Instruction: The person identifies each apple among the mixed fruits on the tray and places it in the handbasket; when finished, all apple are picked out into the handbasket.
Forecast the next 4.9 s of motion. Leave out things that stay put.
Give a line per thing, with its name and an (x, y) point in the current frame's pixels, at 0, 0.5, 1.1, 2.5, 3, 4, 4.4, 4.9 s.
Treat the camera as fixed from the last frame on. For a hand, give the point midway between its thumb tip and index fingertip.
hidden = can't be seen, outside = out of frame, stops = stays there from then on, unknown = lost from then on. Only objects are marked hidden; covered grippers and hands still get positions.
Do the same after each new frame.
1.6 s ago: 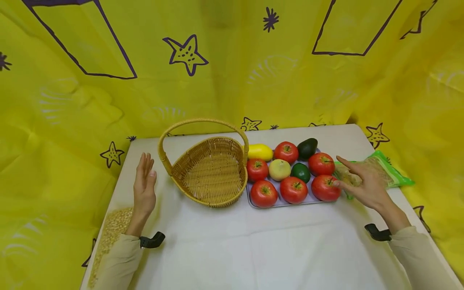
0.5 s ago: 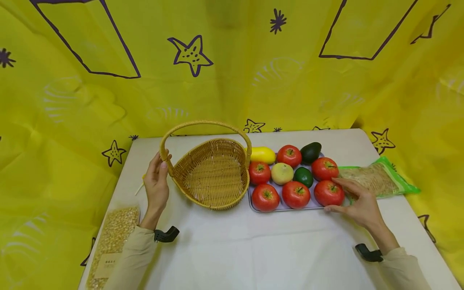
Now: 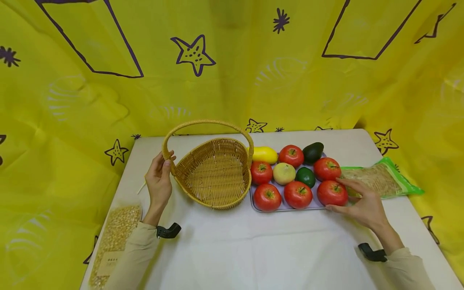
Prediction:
red apple: (332, 193) (335, 184) (305, 174) (238, 176) (211, 170) (200, 161) stops
right hand: (337, 194) (341, 185) (310, 175) (241, 175) (212, 171) (201, 161) (203, 162) (203, 164)

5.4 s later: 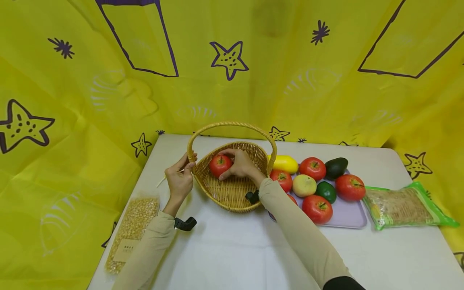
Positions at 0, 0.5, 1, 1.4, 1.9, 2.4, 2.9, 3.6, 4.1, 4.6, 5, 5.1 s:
red apple: (350, 188) (350, 188) (350, 188) (350, 188) (350, 188) (350, 188) (350, 188) (351, 188) (351, 188) (351, 187) (358, 181) (356, 180)
right hand: (222, 167) (222, 167) (224, 163) (241, 168) (273, 184) (325, 186) (357, 180) (357, 187) (354, 188) (356, 186) (362, 180) (361, 180)

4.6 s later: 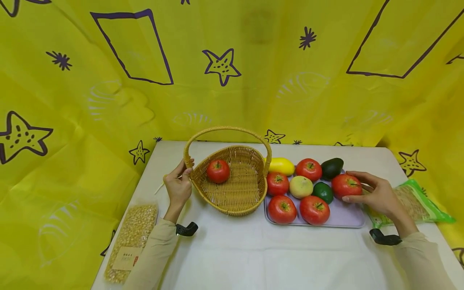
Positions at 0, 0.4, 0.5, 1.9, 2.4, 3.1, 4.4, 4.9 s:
red apple: (347, 187) (352, 180) (351, 180) (293, 179) (273, 182) (249, 183) (236, 168) (238, 163)
right hand: (351, 185) (357, 179) (355, 179) (298, 178) (277, 181) (251, 182) (238, 167) (239, 163)

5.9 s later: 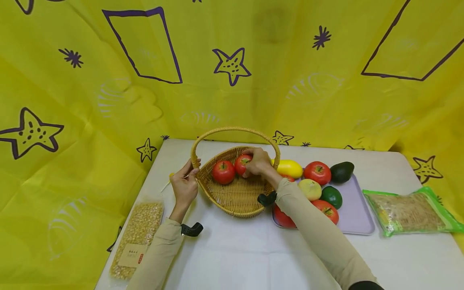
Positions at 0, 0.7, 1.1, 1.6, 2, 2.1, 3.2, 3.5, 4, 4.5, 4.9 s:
right hand: (247, 164) (245, 165) (241, 166) (269, 184) (311, 189) (319, 193) (326, 215) (323, 216) (323, 216) (329, 214) (328, 207)

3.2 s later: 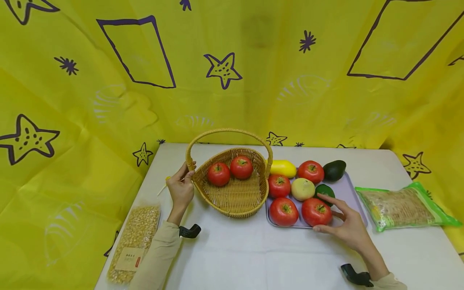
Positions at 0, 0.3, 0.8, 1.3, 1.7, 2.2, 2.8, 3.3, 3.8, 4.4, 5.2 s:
red apple: (317, 212) (315, 212) (314, 213) (316, 212) (312, 203) (292, 197) (260, 193) (240, 190) (229, 186) (225, 188) (218, 190)
right hand: (319, 212) (316, 214) (316, 214) (322, 211) (321, 204) (299, 197) (267, 192) (246, 190) (232, 187) (228, 189) (221, 191)

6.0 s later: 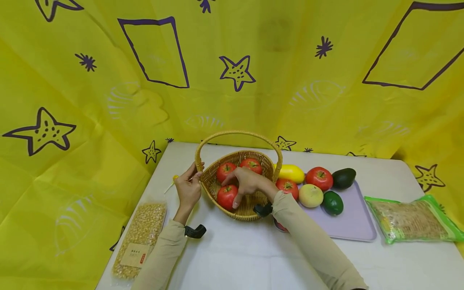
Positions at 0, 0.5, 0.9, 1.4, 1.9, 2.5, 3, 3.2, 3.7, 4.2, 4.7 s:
red apple: (280, 226) (280, 226) (280, 226) (280, 226) (280, 226) (280, 226) (280, 226) (280, 226) (303, 224) stops
right hand: (231, 197) (232, 195) (233, 197) (235, 197) (256, 202) (292, 209) (296, 220) stops

